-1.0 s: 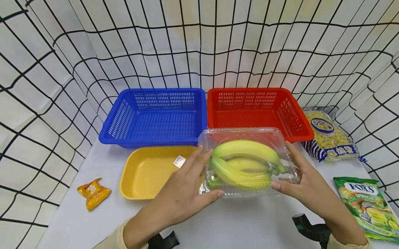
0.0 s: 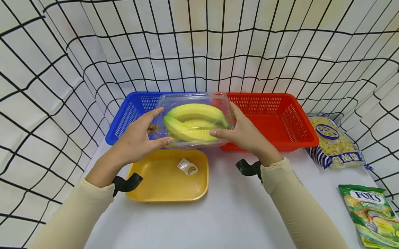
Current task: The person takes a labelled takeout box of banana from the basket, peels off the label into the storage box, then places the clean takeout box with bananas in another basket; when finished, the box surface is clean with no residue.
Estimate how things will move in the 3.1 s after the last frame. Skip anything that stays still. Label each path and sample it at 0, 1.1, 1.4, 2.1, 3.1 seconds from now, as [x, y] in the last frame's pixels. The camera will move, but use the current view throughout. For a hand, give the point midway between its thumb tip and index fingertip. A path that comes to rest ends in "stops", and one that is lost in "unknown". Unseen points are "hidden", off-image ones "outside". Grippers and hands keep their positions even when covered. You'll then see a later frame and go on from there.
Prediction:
clear plastic takeout box of bananas: [194, 121] [169, 116] [169, 119] [168, 122] [167, 123]
left hand: [162, 124] [143, 117] [142, 120] [142, 123] [141, 123]
right hand: [210, 114] [181, 111] [179, 114] [178, 119] [178, 121]

